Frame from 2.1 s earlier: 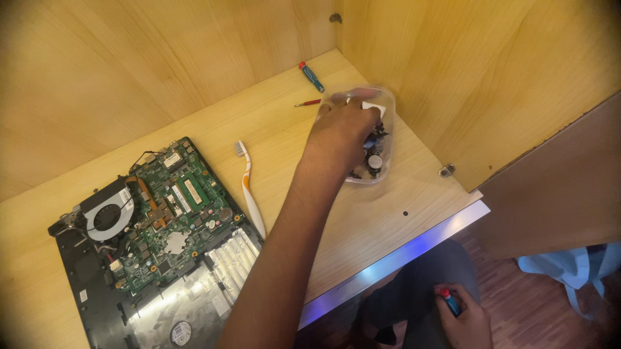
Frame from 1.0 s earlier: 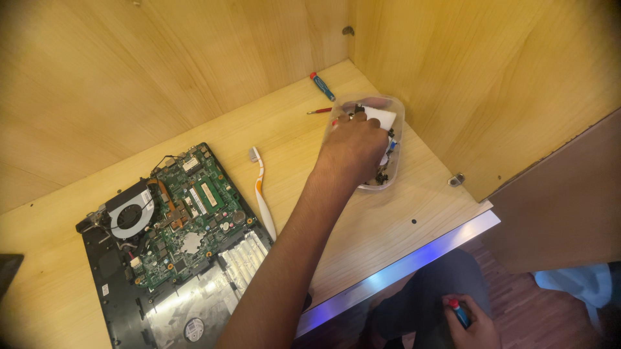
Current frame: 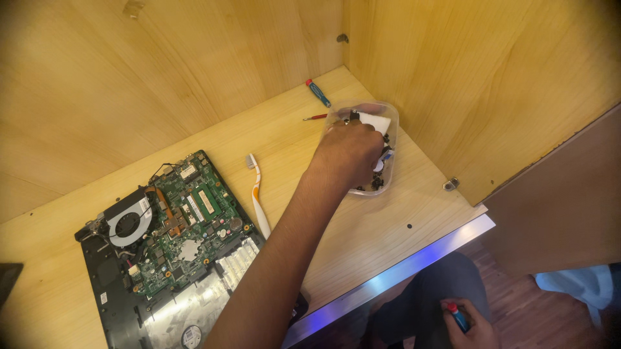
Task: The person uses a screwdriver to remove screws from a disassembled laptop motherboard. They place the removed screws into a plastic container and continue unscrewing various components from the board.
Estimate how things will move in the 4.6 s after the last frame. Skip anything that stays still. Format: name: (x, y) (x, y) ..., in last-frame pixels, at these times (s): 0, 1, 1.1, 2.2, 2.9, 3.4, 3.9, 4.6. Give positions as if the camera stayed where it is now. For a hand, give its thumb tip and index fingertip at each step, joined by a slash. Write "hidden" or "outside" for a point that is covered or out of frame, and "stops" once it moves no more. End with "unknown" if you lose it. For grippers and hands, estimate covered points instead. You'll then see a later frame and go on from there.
teal screwdriver with red cap: (460, 318) (478, 313) (480, 313) outside outside (414, 344) (400, 330) (444, 283)
open laptop with exposed motherboard: (181, 265) (181, 265) (181, 265) (181, 265) (181, 265) (181, 265) (181, 265) (193, 274)
tiny screw: hidden hidden hidden hidden outside outside (313, 344) (388, 273)
left hand: (361, 165)/(365, 158) (337, 180)/(340, 188) (308, 207)/(316, 208) outside (323, 345)/(330, 345) outside/(313, 345) (312, 346)/(315, 336) (298, 341)/(302, 325)
right hand: (444, 307)/(443, 306) (460, 292)/(442, 308) (468, 291)/(439, 302) outside outside outside/(433, 335) (431, 335)/(420, 319) (476, 285)/(458, 275)

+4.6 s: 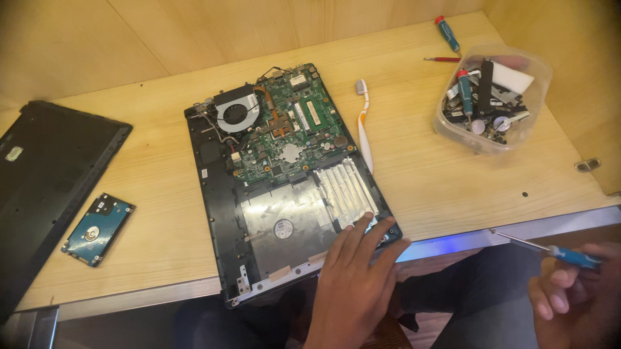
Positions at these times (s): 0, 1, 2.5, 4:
teal screwdriver with red cap: (565, 255) (506, 226) (516, 220) (421, 188)
open laptop with exposed motherboard: (286, 177) hidden hidden (317, 160)
tiny screw: (493, 231) (445, 215) (460, 208) (371, 213)
right hand: (612, 265)/(590, 251) (548, 227)/(524, 222) (553, 217)/(532, 219) (434, 164)/(433, 180)

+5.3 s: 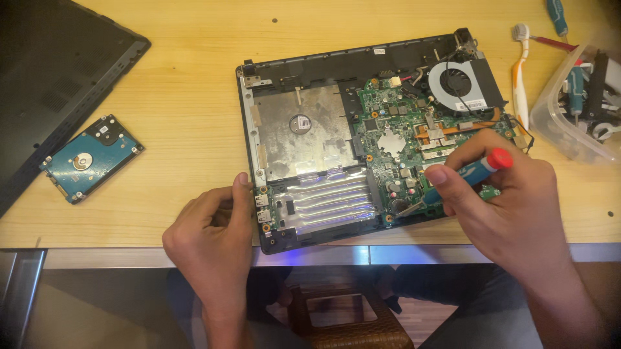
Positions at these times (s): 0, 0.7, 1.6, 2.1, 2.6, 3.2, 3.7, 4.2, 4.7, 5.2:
teal screwdriver with red cap: (464, 180) (436, 196) (487, 223) (504, 233) (505, 234) (549, 252) (539, 257) (547, 257) (529, 261) (505, 247)
tiny screw: (396, 216) (377, 218) (402, 250) (418, 257) (430, 260) (434, 250) (432, 248) (431, 246) (430, 247) (425, 243)
left hand: (242, 177)/(244, 201) (241, 179)/(246, 200) (435, 256)/(425, 253) (433, 251)/(435, 242) (441, 254)/(450, 244) (427, 248)/(430, 237) (425, 248)/(429, 240) (422, 247)/(432, 238) (424, 246)/(428, 238) (419, 243)/(420, 240)
right hand: (431, 163)/(451, 181) (418, 201)/(426, 195) (534, 201)/(499, 211) (560, 216)/(516, 219) (559, 214)/(517, 220) (616, 259)/(561, 239) (582, 270)/(544, 245) (604, 274)/(555, 248) (559, 280)/(530, 252) (505, 256)/(495, 238)

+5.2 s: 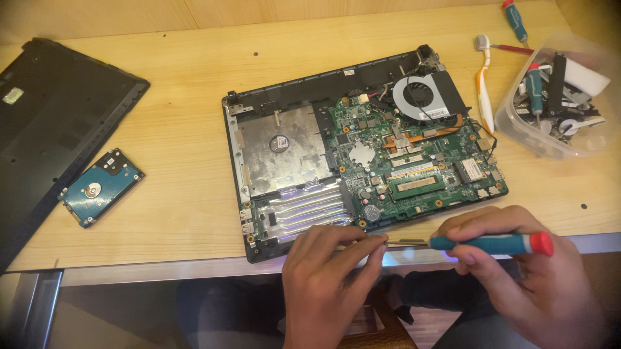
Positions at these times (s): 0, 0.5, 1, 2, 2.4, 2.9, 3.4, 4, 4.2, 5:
teal screwdriver with red cap: (466, 243) (465, 245) (464, 237) (466, 237) (467, 237) (467, 235) (469, 234) (429, 217) (419, 216) (415, 211)
tiny screw: (386, 243) (387, 243) (387, 242) (389, 243) (388, 241) (388, 238) (384, 238) (368, 224) (365, 224) (362, 225)
left hand: (381, 243)/(381, 240) (384, 245)/(383, 242) (383, 245)/(383, 240) (386, 246)/(384, 240) (386, 244)/(384, 239) (386, 245)/(385, 235) (390, 246)/(385, 228) (335, 244)/(360, 217) stops
right hand: (465, 252)/(457, 235) (455, 261)/(460, 234) (454, 254)/(464, 201) (453, 253)/(461, 224) (453, 255)/(463, 223) (453, 254)/(465, 222) (456, 252)/(469, 220) (414, 230)/(421, 213) (406, 231)/(418, 216) (399, 224)/(408, 210)

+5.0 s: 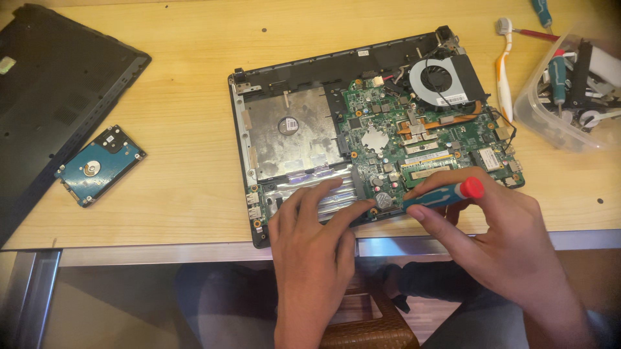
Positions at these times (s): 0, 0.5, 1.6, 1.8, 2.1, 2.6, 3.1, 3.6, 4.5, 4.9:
teal screwdriver with red cap: (432, 200) (434, 200) (442, 203) (444, 202) (442, 204) (440, 207) (438, 213) (439, 196) (438, 192) (435, 189)
left hand: (344, 233)/(372, 203) (348, 231)/(372, 210) (374, 215)/(372, 215) (374, 215)/(371, 215) (378, 218)/(375, 207) (378, 217)/(372, 218) (378, 217)/(372, 213) stops
right hand: (415, 212)/(425, 198) (418, 211)/(431, 200) (427, 212)/(437, 193) (428, 212)/(439, 193) (427, 213)/(434, 195) (426, 217)/(439, 205) (423, 226)/(430, 205) (425, 207)/(439, 199) (423, 200)/(431, 190) (422, 200)/(431, 187)

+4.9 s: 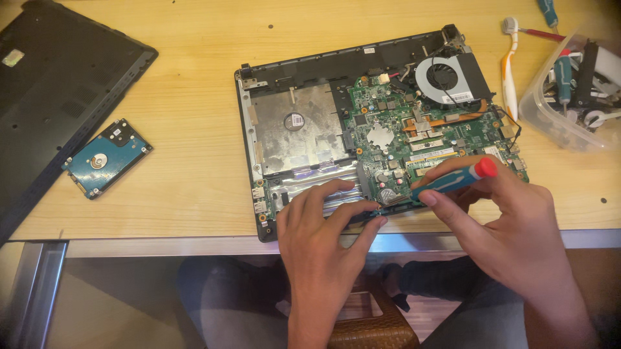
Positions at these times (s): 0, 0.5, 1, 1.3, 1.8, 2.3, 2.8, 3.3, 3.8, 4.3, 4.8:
teal screwdriver with red cap: (441, 185) (438, 187) (427, 193) hidden hidden hidden hidden hidden hidden hidden (420, 168)
left hand: (383, 216)/(374, 208) (382, 216)/(375, 208) (415, 189)/(431, 153) (427, 176)/(437, 169) (437, 152)/(445, 151) (424, 156)/(434, 159) (432, 158)/(442, 159) (435, 156)/(448, 149) (459, 164)/(469, 163) (426, 154)/(438, 149) (413, 154)/(424, 137)
right hand: (426, 196)/(436, 183) (422, 197)/(431, 184) (395, 189)/(423, 196) (409, 196)/(396, 160) (413, 174)/(429, 168) (417, 180)/(407, 167) (404, 190)/(416, 184) (403, 188)/(429, 186) (429, 185)/(438, 199) (399, 200)/(389, 189) (404, 177)/(399, 163)

